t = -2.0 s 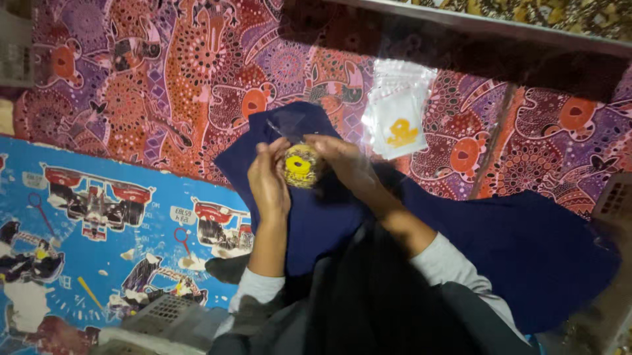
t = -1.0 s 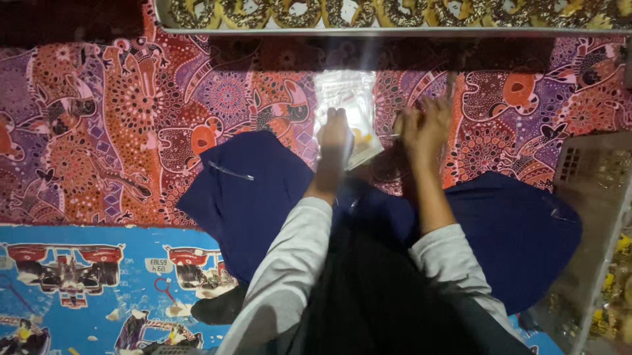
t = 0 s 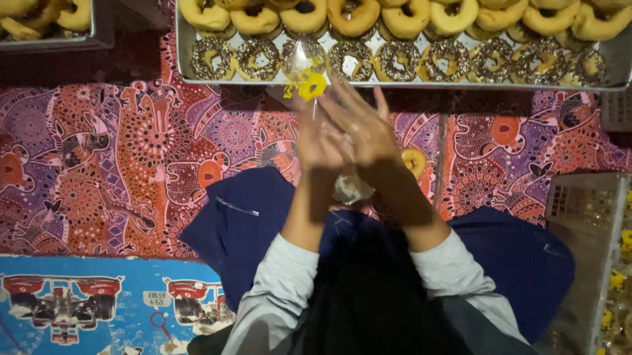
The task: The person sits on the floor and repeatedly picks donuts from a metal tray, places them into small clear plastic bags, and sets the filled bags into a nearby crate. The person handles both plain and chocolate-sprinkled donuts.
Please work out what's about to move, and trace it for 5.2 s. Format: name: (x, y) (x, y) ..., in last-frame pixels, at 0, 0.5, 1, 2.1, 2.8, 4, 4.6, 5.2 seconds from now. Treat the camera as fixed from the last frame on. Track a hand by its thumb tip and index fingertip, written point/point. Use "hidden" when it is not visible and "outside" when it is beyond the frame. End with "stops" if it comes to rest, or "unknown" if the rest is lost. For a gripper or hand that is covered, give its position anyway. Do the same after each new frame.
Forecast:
chocolate-sprinkled donut: hidden outside outside (261, 230) (271, 239) (277, 224) (275, 213) (434, 154)
clear plastic bag with yellow logo: (307, 79) (302, 50) (291, 50) (263, 223) (273, 233) (277, 218) (272, 212) (433, 154)
clear plastic bag with yellow logo: hidden hidden hidden (347, 166) (347, 166) (347, 166) (347, 166) (359, 162)
left hand: (301, 106)/(314, 84) (271, 34)/(273, 15) (256, 34)/(274, 24) (274, 216)/(260, 197) (245, 229)/(254, 221) (233, 236)/(224, 218) (252, 225)/(256, 235) (348, 151)/(348, 144)
right hand: (330, 126)/(323, 96) (321, 99)/(312, 69) (383, 23)/outside (278, 203)/(276, 198) (275, 238)/(274, 223) (281, 228)/(273, 208) (295, 212)/(298, 207) (402, 132)/(427, 109)

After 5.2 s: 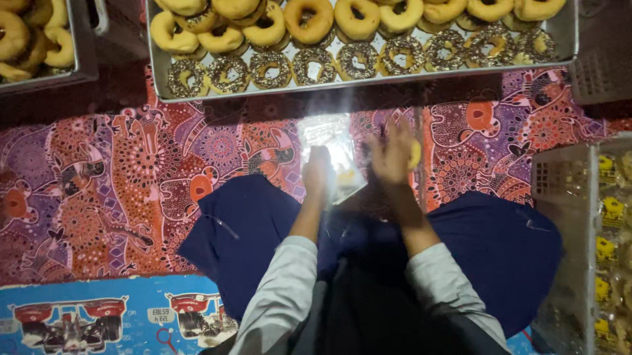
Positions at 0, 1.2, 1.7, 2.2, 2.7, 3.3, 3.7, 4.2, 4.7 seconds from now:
chocolate-sprinkled donut: hidden outside (294, 119) (260, 168) (236, 254) (240, 266) (242, 273) (248, 273) (246, 261)
clear plastic bag with yellow logo: (339, 170) (257, 81) (256, 100) (252, 170) (225, 254) (237, 214) (237, 263) stops
left hand: (328, 160)/(327, 154) (258, 84)/(229, 57) (215, 98)/(239, 77) (291, 202)/(273, 179) (224, 234)/(228, 222) (246, 217)/(230, 195) (250, 251)/(246, 249) (239, 243)/(237, 241) (238, 237)/(237, 230)
right hand: (372, 136)/(392, 111) outside (308, 144)/(315, 101) (288, 183)/(282, 149) (235, 250)/(224, 241) (268, 200)/(258, 185) (259, 210)/(248, 195) (255, 250)/(244, 222) (242, 249)/(223, 236)

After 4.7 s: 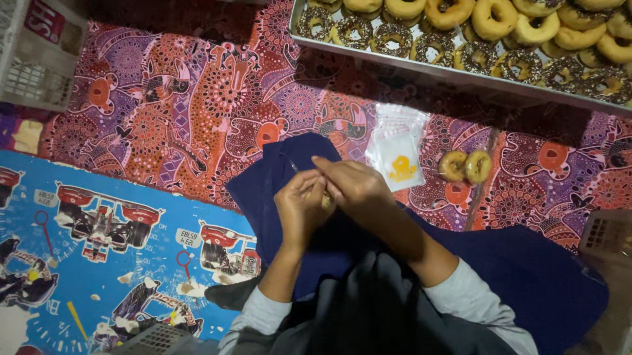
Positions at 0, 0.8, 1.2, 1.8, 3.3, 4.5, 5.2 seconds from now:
chocolate-sprinkled donut: (325, 199) (318, 194) (325, 195) (320, 187) (516, 162) hidden hidden
clear plastic bag with yellow logo: (325, 197) (318, 192) (325, 193) (321, 184) (515, 160) hidden hidden
clear plastic bag with yellow logo: (399, 160) (399, 160) (399, 160) (399, 160) (399, 160) (445, 148) (464, 159)
left hand: (321, 176)/(321, 170) (321, 181)/(320, 176) (307, 179)/(307, 177) (287, 195)/(284, 180) (519, 169)/(515, 156) (486, 166)/(493, 160) (494, 125)/(501, 114)
right hand: (328, 185)/(322, 165) (334, 173)/(328, 158) (334, 219)/(341, 181) (319, 205)/(324, 182) (534, 171)/(523, 164) unknown

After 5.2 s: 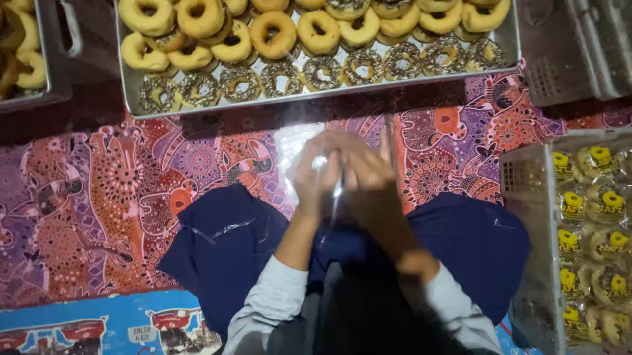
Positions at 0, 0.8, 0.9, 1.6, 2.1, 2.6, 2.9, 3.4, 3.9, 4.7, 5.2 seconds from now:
chocolate-sprinkled donut: hidden (250, 12) (263, 58) (224, 144) (232, 156) (243, 168) (232, 202) (215, 269) (209, 240) (238, 226) (377, 160)
clear plastic bag with yellow logo: (329, 177) (207, 111) (206, 112) (207, 129) (218, 139) (235, 163) (232, 200) (213, 258) (206, 231) (235, 226) (375, 160)
left hand: (333, 143)/(330, 134) (167, 120)/(185, 106) (170, 120)/(186, 104) (182, 125)/(188, 95) (197, 133)/(201, 104) (254, 189)/(224, 183) (225, 212)/(214, 206) (202, 246)/(208, 237) (191, 257)/(188, 241) (219, 237)/(221, 246) (308, 173)/(302, 162)
right hand: (346, 153)/(347, 143) (246, 43)/outside (260, 77)/(279, 31) (253, 159)/(246, 122) (255, 165)/(251, 137) (265, 177)/(257, 150) (257, 201)/(249, 189) (209, 262)/(202, 255) (239, 232)/(232, 215) (262, 216)/(262, 218) (359, 148)/(367, 136)

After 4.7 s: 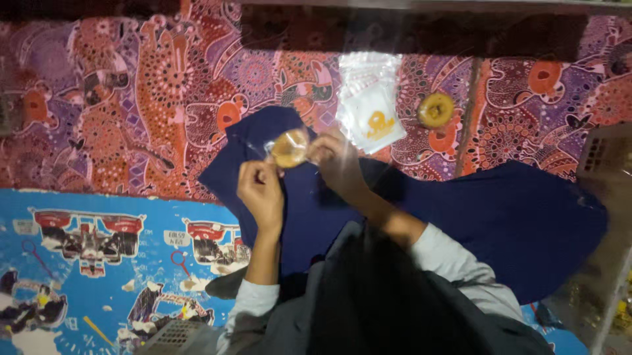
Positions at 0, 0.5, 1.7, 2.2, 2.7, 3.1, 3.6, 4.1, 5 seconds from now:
chocolate-sprinkled donut: (291, 148) (446, 107) (436, 112) stops
clear plastic bag with yellow logo: (288, 148) (442, 107) (434, 112) stops
chocolate-sprinkled donut: outside outside outside outside outside (360, 30) (345, 34) (295, 140) (262, 160)
clear plastic bag with yellow logo: (372, 116) (374, 116) (386, 30) (343, 23) outside outside (331, 1) (294, 144) (252, 159)
left hand: (270, 156)/(271, 166) (361, 110)/(357, 96) (395, 90)/(396, 92) (328, 3)/outside outside outside (339, 36)/(332, 8) (284, 134)/(290, 125) (253, 164)/(244, 146)
right hand: (315, 144)/(314, 146) (430, 89)/(443, 77) (387, 84)/(399, 70) (420, 26)/(427, 4) outside (358, 61)/(379, 2) (354, 64)/(376, 9) (321, 137)/(322, 125) (296, 158)/(288, 139)

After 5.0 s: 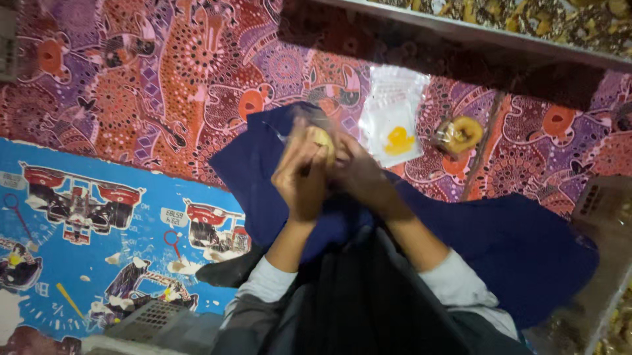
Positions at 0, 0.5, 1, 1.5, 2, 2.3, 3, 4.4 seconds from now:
chocolate-sprinkled donut: (319, 145) (305, 152) (301, 111) (445, 133) (476, 138) stops
clear plastic bag with yellow logo: (319, 141) (309, 142) (300, 113) (443, 133) (473, 139) stops
clear plastic bag with yellow logo: (393, 132) (393, 132) (393, 132) (393, 132) (421, 135) (424, 114) (370, 56) (312, 157)
ring donut: hidden hidden hidden hidden hidden hidden outside (311, 165)
left hand: (301, 149)/(293, 131) (297, 138)/(292, 131) (274, 133)/(280, 139) (402, 123)/(397, 115) (419, 122)/(423, 113) (404, 96)/(403, 71) (340, 42)/(348, 42) (295, 140)/(305, 139)
right hand: (337, 153)/(331, 134) (333, 144)/(321, 141) (333, 125)/(332, 127) (441, 134)/(450, 120) (448, 108)/(456, 100) (448, 113)/(458, 92) outside (322, 162)/(318, 159)

